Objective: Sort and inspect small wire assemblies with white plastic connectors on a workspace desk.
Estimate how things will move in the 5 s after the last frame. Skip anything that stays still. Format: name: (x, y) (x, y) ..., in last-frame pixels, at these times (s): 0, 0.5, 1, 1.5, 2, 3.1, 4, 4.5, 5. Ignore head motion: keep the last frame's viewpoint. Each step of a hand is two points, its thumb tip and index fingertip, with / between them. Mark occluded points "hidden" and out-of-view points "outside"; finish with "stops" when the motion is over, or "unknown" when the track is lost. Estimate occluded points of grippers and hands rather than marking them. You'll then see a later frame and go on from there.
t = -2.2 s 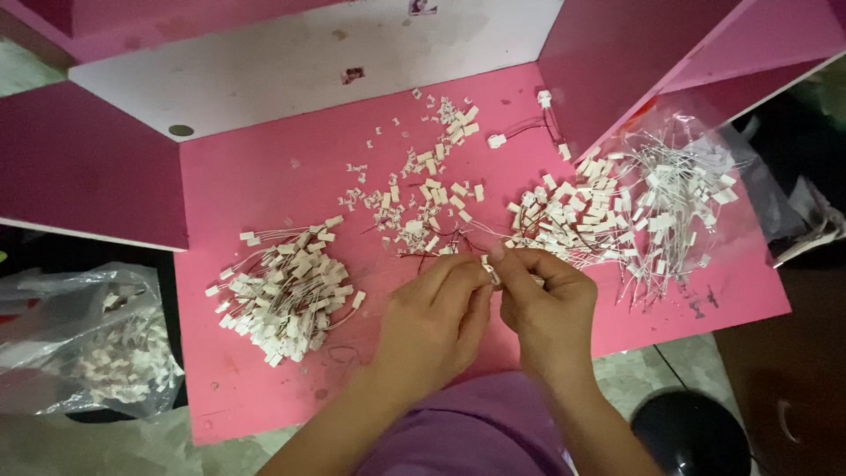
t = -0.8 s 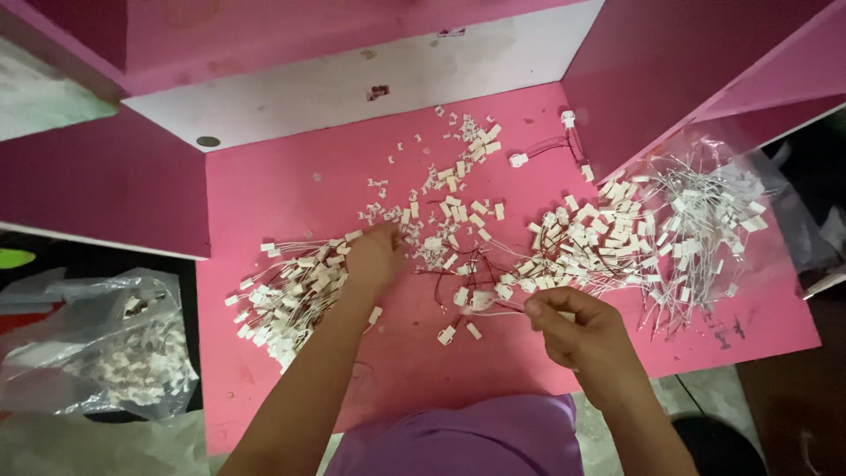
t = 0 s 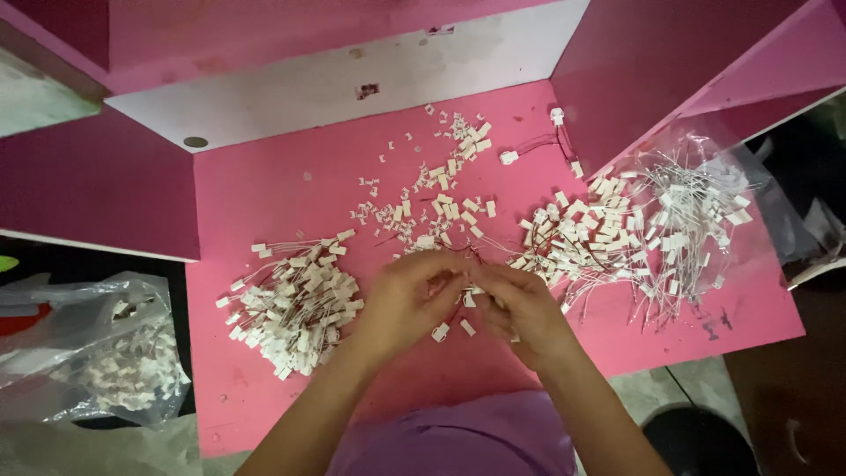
wire assembly with white and red leads: (469, 287) (469, 285) (481, 291) (309, 283) hidden hidden hidden hidden hidden
red wire assembly with white connector: hidden hidden hidden (499, 276) (488, 287) (494, 318) (499, 275) (493, 289) (453, 325)
left hand: (466, 281)/(469, 264) (479, 294)/(481, 268) (483, 298)/(486, 280) (314, 278)/(307, 270) (459, 292)/(467, 288) (472, 278)/(491, 292) (489, 281)/(495, 282) (494, 299)/(496, 288) (491, 305)/(485, 313)
right hand: (484, 276)/(473, 282) (505, 274)/(493, 271) (506, 274)/(503, 280) (485, 288)/(494, 285) (493, 285)/(504, 309) (509, 317)/(509, 336) (521, 286)/(507, 282) (528, 269)/(514, 275) (504, 285)/(496, 279)

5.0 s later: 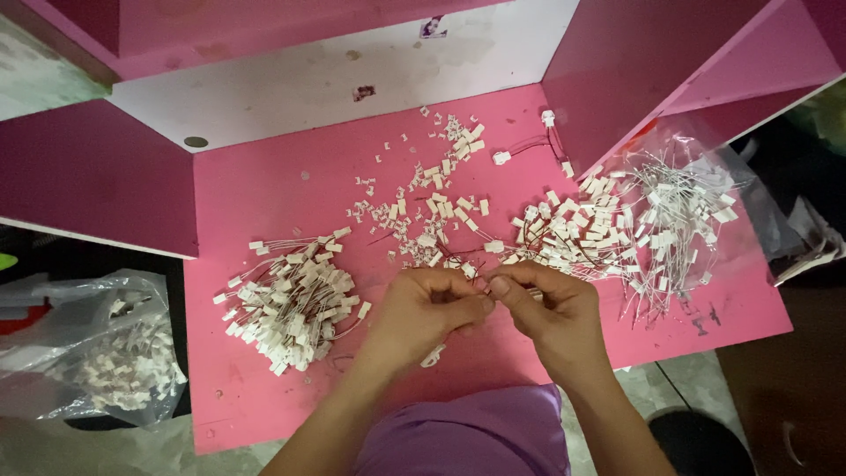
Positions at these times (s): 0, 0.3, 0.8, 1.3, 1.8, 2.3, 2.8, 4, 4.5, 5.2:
red wire assembly with white connector: (449, 324) (455, 316) (453, 315) (441, 317) (441, 326) (444, 327) (446, 331) (467, 312) (469, 313) (446, 324)
small white connector housing: hidden hidden hidden (500, 293) (489, 295) (495, 301) (488, 309) (476, 308) (478, 310) (474, 320)
left hand: (486, 303)/(481, 312) (485, 293)/(483, 300) (479, 285)/(472, 300) (460, 292)/(460, 300) (462, 309)/(458, 318) (463, 309)/(456, 317) (465, 322)/(453, 329) (470, 312)/(457, 316) (464, 318)/(460, 324) (401, 272)/(400, 281)
right hand: (499, 284)/(492, 279) (510, 275)/(497, 272) (508, 277)/(498, 274) (507, 294)/(488, 269) (491, 309)/(485, 286) (513, 297)/(487, 290) (500, 300)/(493, 303) (487, 299)/(484, 306) (488, 301)/(488, 309) (481, 314)/(474, 315)

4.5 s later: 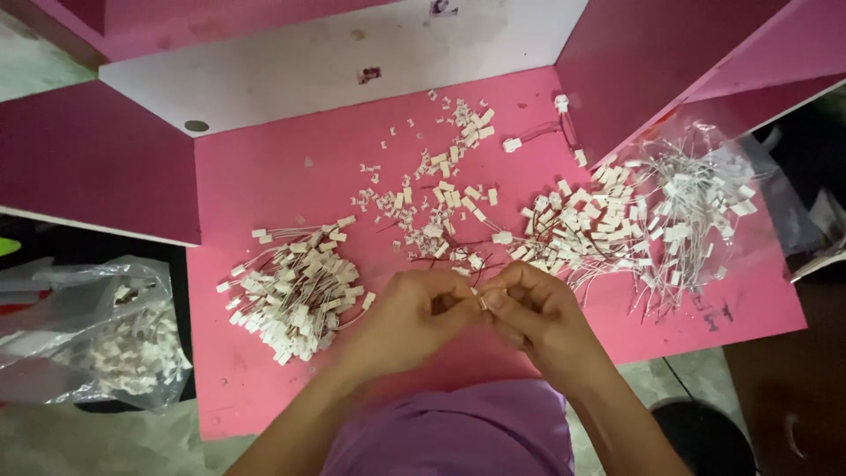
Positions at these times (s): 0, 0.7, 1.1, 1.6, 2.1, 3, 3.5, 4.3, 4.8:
red wire assembly with white connector: (473, 305) (448, 315) (452, 312) (454, 306) (435, 297) (464, 279) (452, 293) (456, 290) (465, 305)
small white connector housing: (482, 303) (477, 312) (477, 301) (479, 291) (456, 280) (473, 267) (467, 284) (474, 282) (474, 303)
left hand: (468, 311)/(464, 316) (403, 261)/(401, 270) (395, 231)/(387, 227) (405, 231)/(395, 232) (410, 239)/(409, 233) (467, 280)/(473, 258) (456, 282)/(461, 264) (464, 295)/(469, 266) (468, 310)/(468, 293)
right hand: (493, 293)/(493, 302) (484, 306)/(478, 306) (485, 288)/(475, 292) (483, 276)/(477, 283) (459, 267)/(448, 271) (482, 271)/(475, 279) (475, 276)/(465, 280) (494, 271)/(488, 274) (490, 294)/(493, 296)

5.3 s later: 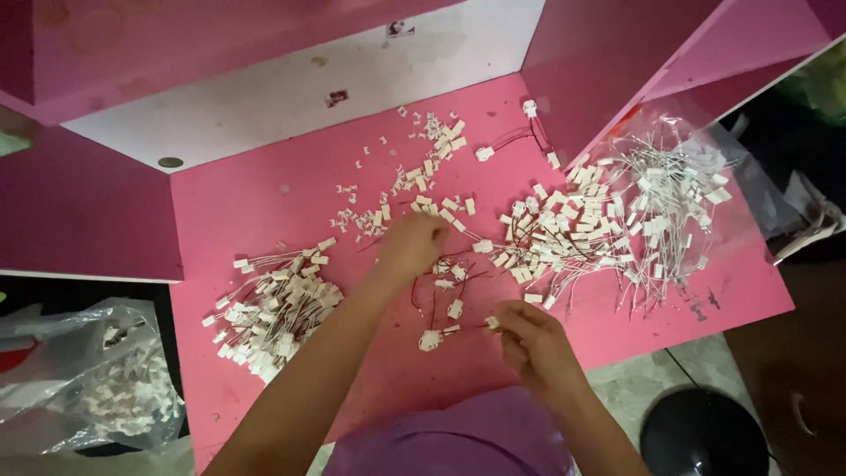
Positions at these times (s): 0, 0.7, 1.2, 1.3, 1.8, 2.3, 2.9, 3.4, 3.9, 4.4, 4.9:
red wire assembly with white connector: (461, 332) (439, 319) (444, 372) (442, 401) (487, 369) (471, 348) (461, 342) (460, 321) (455, 327) (462, 313) (460, 310)
white wire assembly with white connector: (475, 237) (465, 257) (432, 266) (434, 302) (435, 369) (429, 362) (448, 329) (452, 330) (454, 322) (457, 316) (455, 314)
small white connector housing: (492, 323) (455, 299) (462, 350) (455, 375) (495, 322) (490, 319) (486, 315) (483, 301) (480, 309) (470, 308) (466, 306)
left hand: (447, 240)/(445, 237) (448, 276)/(444, 273) (440, 279)/(452, 278) (426, 259)/(440, 259) (465, 327)/(474, 326) (462, 307)/(474, 314) (462, 306)/(466, 315) (450, 326)/(446, 336) (446, 324)/(444, 334) (461, 316)/(455, 329) (459, 315)/(457, 323)
right hand: (502, 314)/(496, 316) (457, 283)/(445, 284) (458, 328)/(444, 325) (447, 354)/(432, 354) (493, 292)/(474, 289) (491, 294)/(479, 295) (489, 289)/(479, 288) (498, 277)/(477, 287) (492, 285)/(475, 292) (475, 292)/(464, 288) (471, 291)/(461, 288)

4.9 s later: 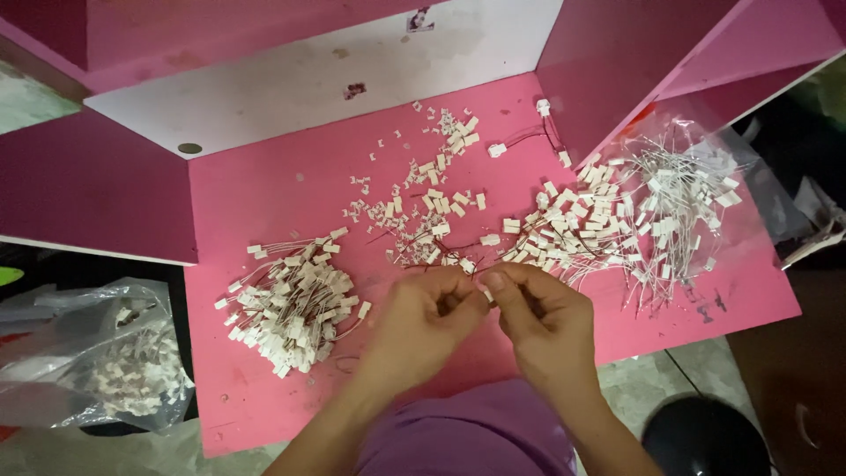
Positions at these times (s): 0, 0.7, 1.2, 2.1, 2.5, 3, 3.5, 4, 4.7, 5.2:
red wire assembly with white connector: (482, 299) (490, 324) (462, 324) (444, 308) (448, 304) (435, 319) (318, 295) hidden hidden hidden
white wire assembly with white connector: (477, 301) (470, 334) (445, 335) (437, 312) (439, 307) (427, 333) (321, 297) hidden hidden hidden
red wire assembly with chunky white plug: (436, 330) (436, 330) (436, 330) (436, 330) (436, 330) (436, 330) (436, 330) (445, 335) (420, 375) (420, 372)
small white connector housing: (488, 295) (514, 308) (482, 306) (462, 298) (466, 297) (449, 306) hidden hidden hidden hidden
left hand: (481, 303)/(478, 311) (378, 247)/(376, 249) (388, 247)/(381, 246) (461, 312)/(464, 288) (460, 306)/(461, 285) (444, 306)/(443, 294) (343, 286)/(331, 275) (446, 317)/(451, 318) (452, 309)/(461, 320) (461, 317)/(462, 322)
right hand: (495, 281)/(483, 277) (523, 289)/(510, 296) (487, 290)/(481, 300) (477, 288)/(479, 288) (484, 284)/(482, 287) (460, 301)/(462, 304) (435, 337)/(447, 328) (436, 348)/(455, 344) (480, 289)/(472, 292) (477, 290)/(474, 298)

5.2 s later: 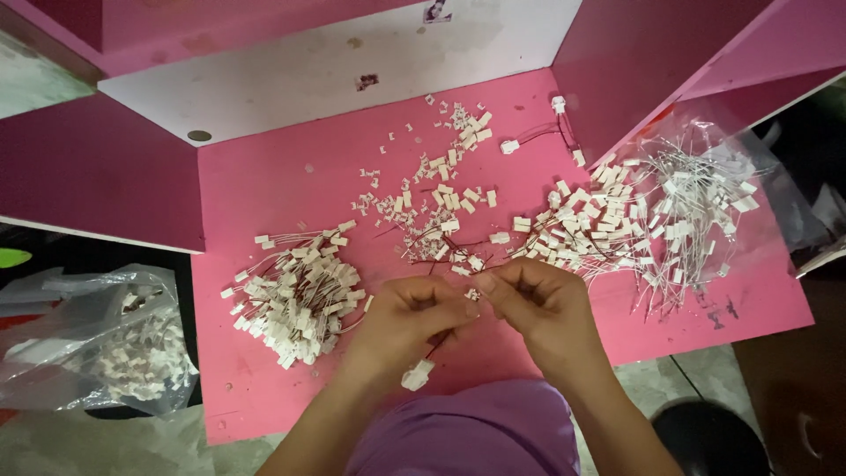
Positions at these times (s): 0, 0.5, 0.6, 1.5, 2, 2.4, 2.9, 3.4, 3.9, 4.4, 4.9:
red wire assembly with chunky white plug: (424, 362) (408, 369) (408, 368) (408, 379) (411, 379) (409, 380) (413, 378) (412, 376) (424, 356) (460, 322) (449, 347)
small white connector housing: hidden (485, 292) (490, 292) (500, 299) (503, 296) (500, 295) (496, 298) (485, 308) (484, 305) (479, 313) (486, 325)
left hand: (467, 309)/(468, 314) (450, 316)/(451, 322) (449, 317)/(452, 319) (457, 325)/(450, 331) (456, 322)/(453, 331) (459, 321)/(452, 330) (459, 319)/(457, 328) (463, 316)/(463, 325) (461, 312)/(466, 316) (458, 323)/(458, 326) (372, 221)/(365, 220)
right hand: (484, 282)/(480, 290) (494, 304)/(478, 276) (496, 306)/(478, 277) (509, 308)/(504, 287) (512, 305)/(512, 283) (509, 304)/(508, 283) (504, 304)/(498, 284) (492, 316)/(481, 299) (492, 312)/(483, 290) (492, 312)/(478, 297) (491, 314)/(482, 314)

